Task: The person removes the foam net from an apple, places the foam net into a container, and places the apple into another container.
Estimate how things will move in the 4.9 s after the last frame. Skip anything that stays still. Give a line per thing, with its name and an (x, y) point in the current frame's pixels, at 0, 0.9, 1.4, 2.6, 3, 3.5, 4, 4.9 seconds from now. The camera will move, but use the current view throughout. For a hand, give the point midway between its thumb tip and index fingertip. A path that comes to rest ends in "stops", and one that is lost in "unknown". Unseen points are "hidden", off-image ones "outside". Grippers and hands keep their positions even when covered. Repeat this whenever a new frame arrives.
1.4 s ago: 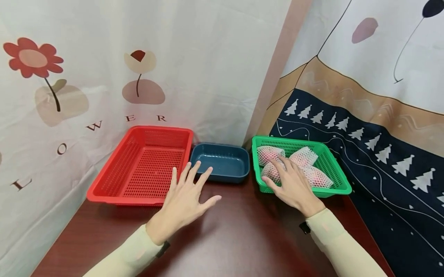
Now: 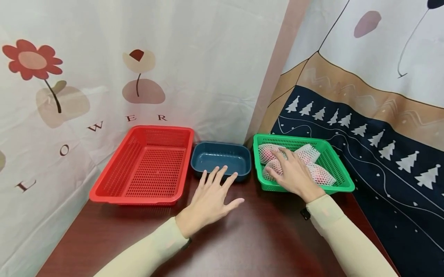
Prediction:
left hand: (234, 187) (245, 183) (250, 180) (259, 176) (261, 174) stops
right hand: (264, 159) (264, 153) (265, 151) (262, 148) (262, 148) (262, 148) (260, 150) (260, 153)

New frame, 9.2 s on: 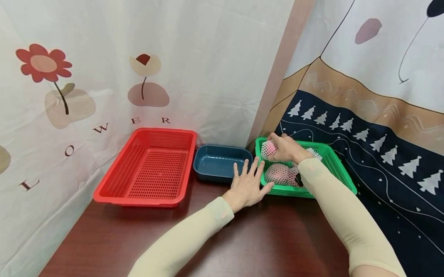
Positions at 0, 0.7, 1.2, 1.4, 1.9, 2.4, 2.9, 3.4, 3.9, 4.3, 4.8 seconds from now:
red apple: (272, 149) (272, 150) (272, 151) (271, 152) (268, 154) (265, 158) (262, 161) (257, 164) (253, 171) (248, 175) (241, 183)
white foam net: (269, 149) (269, 150) (269, 151) (269, 152) (265, 154) (262, 158) (259, 161) (255, 164) (251, 171) (245, 175) (239, 183)
right hand: (262, 149) (262, 150) (262, 151) (261, 151) (258, 154) (255, 157) (251, 161) (247, 164) (241, 170) (237, 174) (231, 182)

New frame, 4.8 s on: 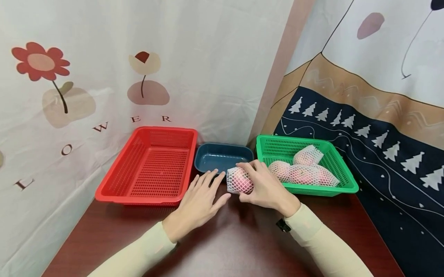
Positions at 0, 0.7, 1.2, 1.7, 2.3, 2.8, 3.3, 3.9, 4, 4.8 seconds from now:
red apple: (242, 181) (238, 192) (236, 197) (237, 199) (236, 199) (237, 199) (237, 198) (236, 196) (235, 196) (232, 199)
white foam net: (240, 181) (236, 192) (234, 197) stops
left hand: (221, 184) (218, 191) (217, 196) (215, 197) (214, 198) (215, 195) (214, 194) (214, 193) (214, 193) (223, 197)
right hand: (233, 180) (228, 192) (227, 198) (226, 199) stops

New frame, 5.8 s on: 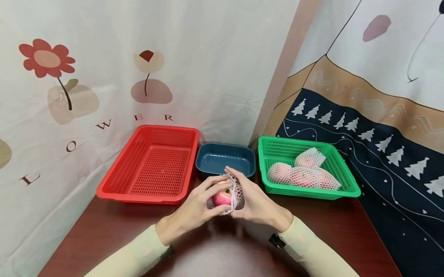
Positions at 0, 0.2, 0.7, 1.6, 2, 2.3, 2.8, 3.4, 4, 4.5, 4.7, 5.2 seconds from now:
red apple: (225, 199) (224, 193) (221, 189) (216, 188) (215, 187) (213, 188) (213, 185) (208, 182) (208, 185) (207, 183) (206, 183) (201, 178)
white foam net: (235, 195) (236, 190) (234, 184) (229, 183) (230, 185) (231, 187) (234, 186) (234, 180) (233, 168) (230, 160) (229, 156) (226, 151)
left hand: (226, 197) (225, 193) (224, 189) (217, 189) (216, 189) (215, 189) (214, 186) (211, 186) (211, 189) (211, 188) (210, 188) (204, 182)
right hand: (220, 191) (223, 189) (229, 184) (234, 183) (222, 186) (223, 186) (227, 183) (232, 177) (233, 164) (228, 154) (226, 150) (223, 146)

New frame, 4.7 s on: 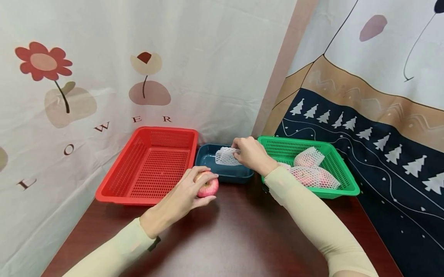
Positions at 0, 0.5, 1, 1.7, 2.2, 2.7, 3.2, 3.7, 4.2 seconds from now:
red apple: (206, 185) (201, 180) (197, 181) (197, 178) (196, 176) (195, 172) (191, 168) (189, 166) (185, 163)
white foam net: (229, 157) (225, 152) (223, 152) (225, 161) (226, 164) (228, 166) stops
left hand: (210, 189) (204, 183) (200, 184) (200, 181) (200, 178) (197, 173) (194, 169) (191, 167) (186, 163)
right hand: (226, 151) (223, 147) (221, 149) (220, 163) (220, 170) (217, 169) (219, 167) (220, 164) (220, 162)

